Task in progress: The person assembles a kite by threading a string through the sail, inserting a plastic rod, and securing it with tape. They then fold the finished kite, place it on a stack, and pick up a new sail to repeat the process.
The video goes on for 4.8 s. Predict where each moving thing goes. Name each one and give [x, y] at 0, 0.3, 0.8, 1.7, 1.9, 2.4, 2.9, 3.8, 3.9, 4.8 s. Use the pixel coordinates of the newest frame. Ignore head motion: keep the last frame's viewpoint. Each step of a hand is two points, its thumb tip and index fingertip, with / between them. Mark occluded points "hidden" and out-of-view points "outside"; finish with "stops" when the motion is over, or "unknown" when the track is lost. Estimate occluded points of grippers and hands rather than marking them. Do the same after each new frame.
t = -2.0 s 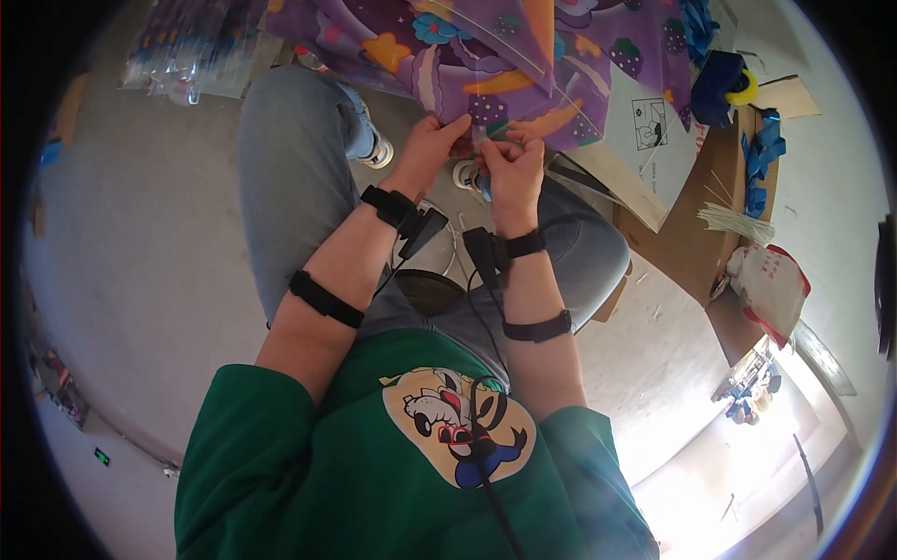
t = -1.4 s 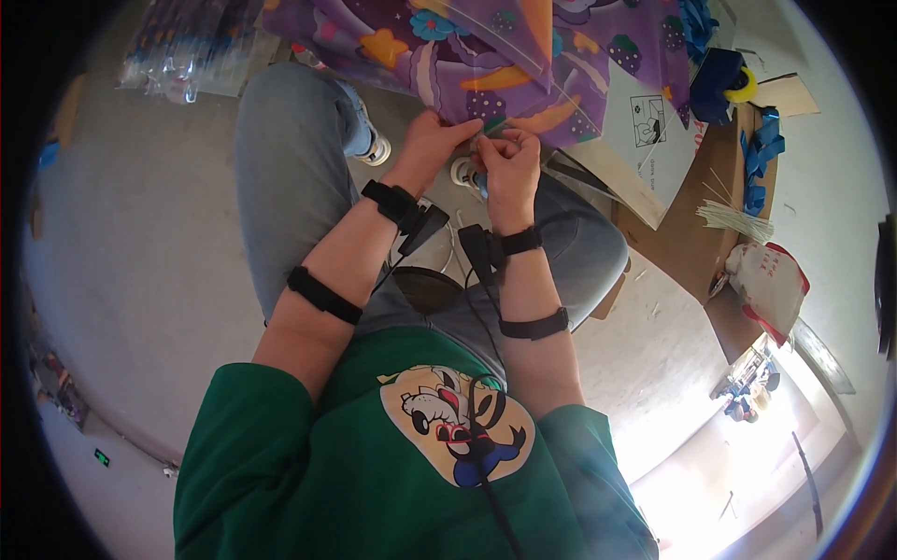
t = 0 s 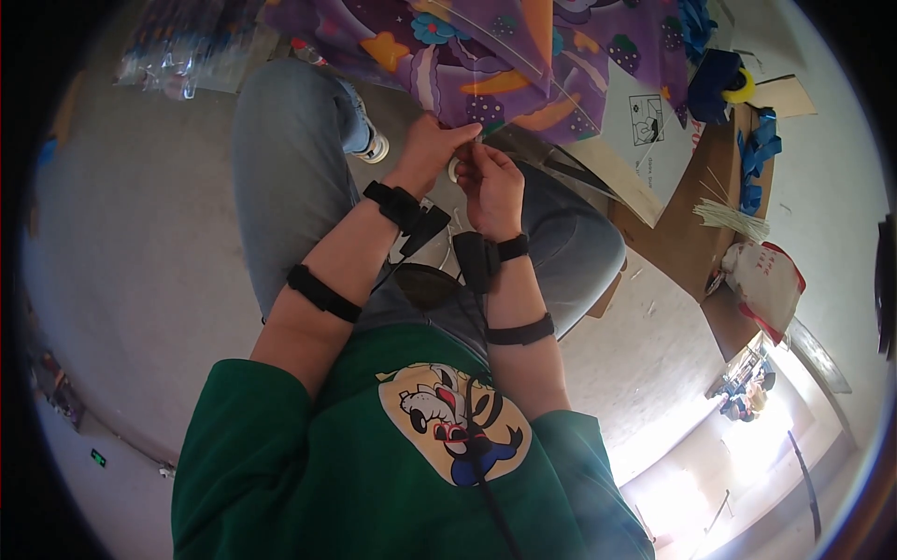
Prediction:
purple cartoon kite: [453, 39] [453, 39] [453, 39] [436, 22] [434, 17] outside outside outside outside outside
left hand: [477, 126]/[470, 126] [477, 126]/[470, 126] [479, 126]/[474, 122] [467, 118]/[467, 119] [431, 87]/[433, 73] outside unknown
right hand: [481, 146]/[471, 146] [480, 145]/[472, 145] [478, 147]/[472, 147] [476, 135]/[468, 137] [483, 151]/[478, 154] [584, 162]/[573, 163] [619, 150]/[604, 144] [647, 73]/[615, 60] [638, 74]/[598, 58] [676, 80]/[688, 54]

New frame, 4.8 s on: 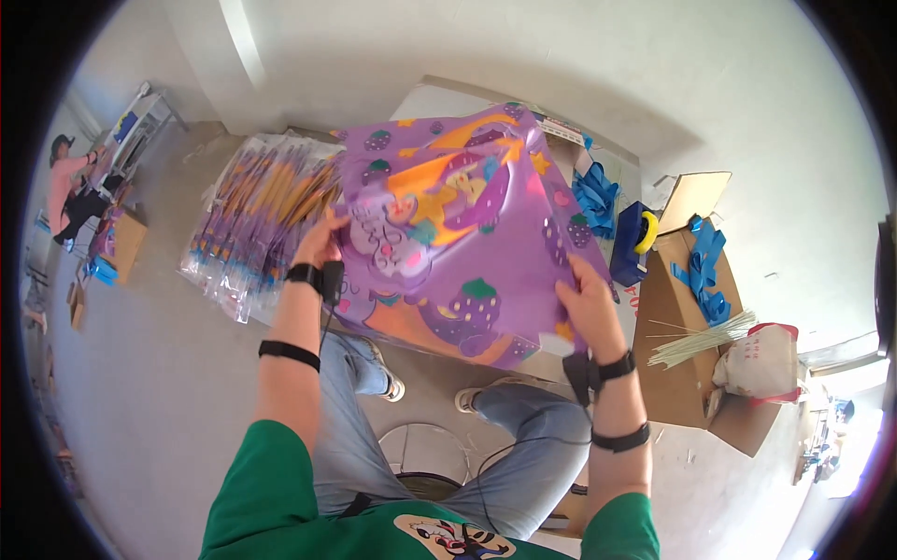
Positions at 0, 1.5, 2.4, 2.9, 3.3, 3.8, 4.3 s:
purple cartoon kite: [451, 213] [466, 196] [464, 185] stops
purple cartoon kite: [421, 325] [421, 325] [421, 301] [416, 301] [420, 306] [395, 312] [425, 199]
left hand: [347, 215]/[350, 206] [387, 263]/[374, 243] [356, 331]/[348, 311] [352, 323]/[337, 305] [358, 330]/[350, 326] [334, 233]/[344, 241] [351, 52]/[373, 67]
right hand: [559, 285]/[564, 256] [582, 298]/[590, 280] [543, 364]/[549, 338] [532, 365]/[532, 340] [531, 367]/[536, 340] [513, 352]/[527, 333] [506, 322]/[508, 322]

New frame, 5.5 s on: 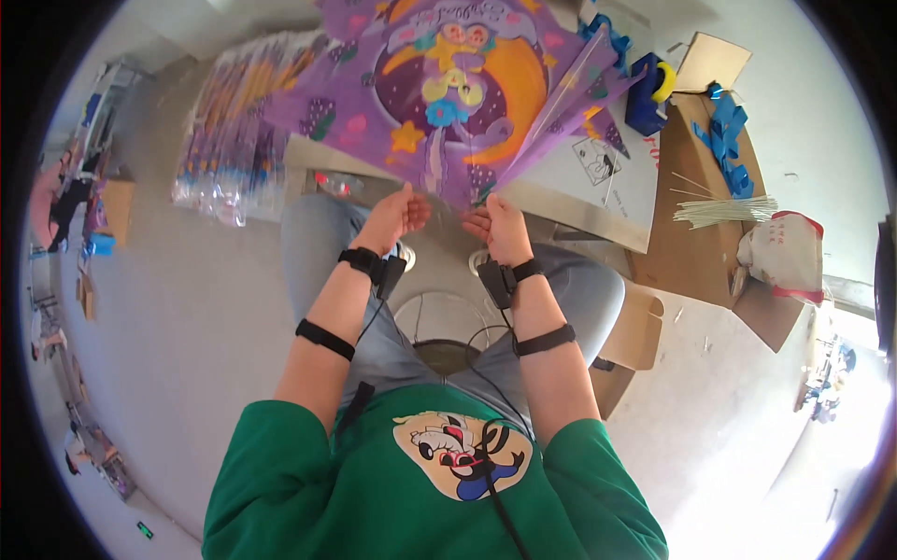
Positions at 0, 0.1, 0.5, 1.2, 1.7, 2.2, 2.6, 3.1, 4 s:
purple cartoon kite: [455, 91] [451, 96] [448, 108] [449, 92] [438, 90] [445, 84] [434, 88] [436, 87] [430, 108]
piece of clear tape: hidden hidden hidden hidden hidden hidden hidden [652, 146] [538, 204]
left hand: [407, 185]/[423, 201] [409, 189]/[425, 202] [430, 190]/[446, 197] [438, 180]/[447, 189] [404, 176]/[409, 178] [394, 160]/[411, 162] [395, 174]/[390, 173] [405, 177]/[402, 172] [426, 188]/[428, 188]
right hand: [491, 194]/[480, 200] [496, 215]/[487, 218] [520, 177]/[532, 170] [516, 130]/[550, 122] [546, 144]/[552, 143] [673, 125]/[673, 129] [667, 118]/[659, 125] [659, 138]/[655, 142] [550, 198]/[545, 194]

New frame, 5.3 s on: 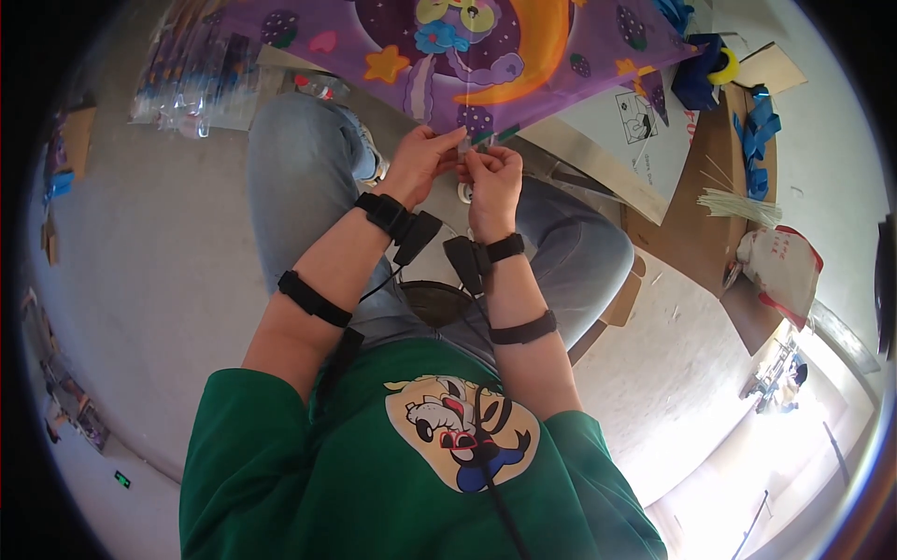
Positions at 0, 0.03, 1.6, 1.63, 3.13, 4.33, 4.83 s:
purple cartoon kite: [455, 35] [456, 36] [448, 41] [449, 41] [414, 19] stops
piece of clear tape: hidden hidden hidden hidden hidden [507, 153] [471, 138]
left hand: [459, 129]/[449, 134] [460, 129]/[450, 135] [462, 136]/[456, 142] [461, 137]/[457, 143] [443, 110]/[444, 123] [464, 125]/[462, 134] [461, 117]/[459, 126]
right hand: [473, 152]/[488, 151] [472, 152]/[488, 151] [468, 160]/[458, 160] [468, 159]/[458, 159] [709, 97]/[700, 101] [526, 153]/[521, 152] [476, 143]/[472, 144]

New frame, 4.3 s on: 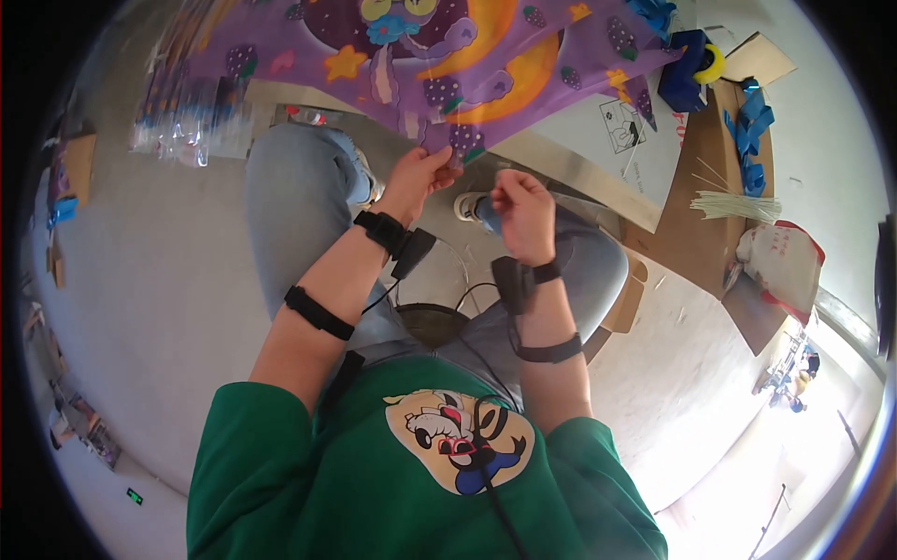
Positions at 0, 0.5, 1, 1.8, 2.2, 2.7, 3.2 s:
piece of clear tape: [491, 174] [455, 161] [456, 162] [456, 165] stops
right hand: [509, 173]/[505, 172] [460, 166]/[457, 167] [462, 165]/[459, 168] [459, 170]/[456, 174] [457, 178]/[479, 175] [456, 181]/[476, 174] [458, 181]/[450, 182]

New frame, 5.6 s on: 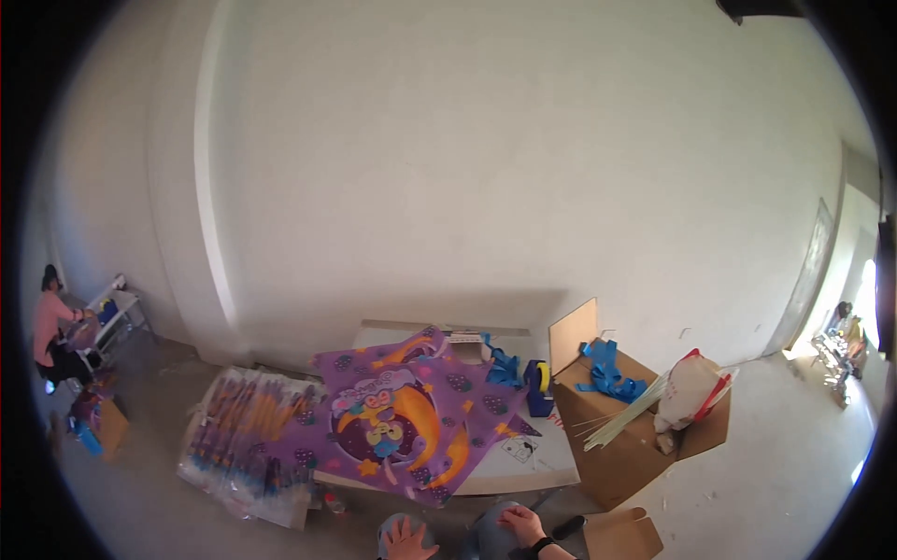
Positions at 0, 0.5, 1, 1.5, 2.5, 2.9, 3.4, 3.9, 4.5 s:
purple cartoon kite: [378, 424] [378, 424] [378, 424] [378, 424] [378, 424] [386, 427] [405, 442] [410, 447] [414, 447]
left hand: [432, 546]/[421, 525] [429, 546]/[417, 521] [423, 542]/[413, 516] [432, 543]/[423, 517] [412, 521]/[405, 512] [412, 520]/[406, 513] [406, 519]/[401, 513] [400, 514]/[389, 506] [345, 490]/[343, 489]
right hand: [505, 513]/[502, 512] [484, 515]/[478, 514] [480, 519]/[477, 518] [488, 518]/[485, 516] [465, 501]/[461, 501] [438, 458]/[440, 465] [467, 467]/[466, 475] [473, 480]/[472, 488] [480, 497]/[482, 501]

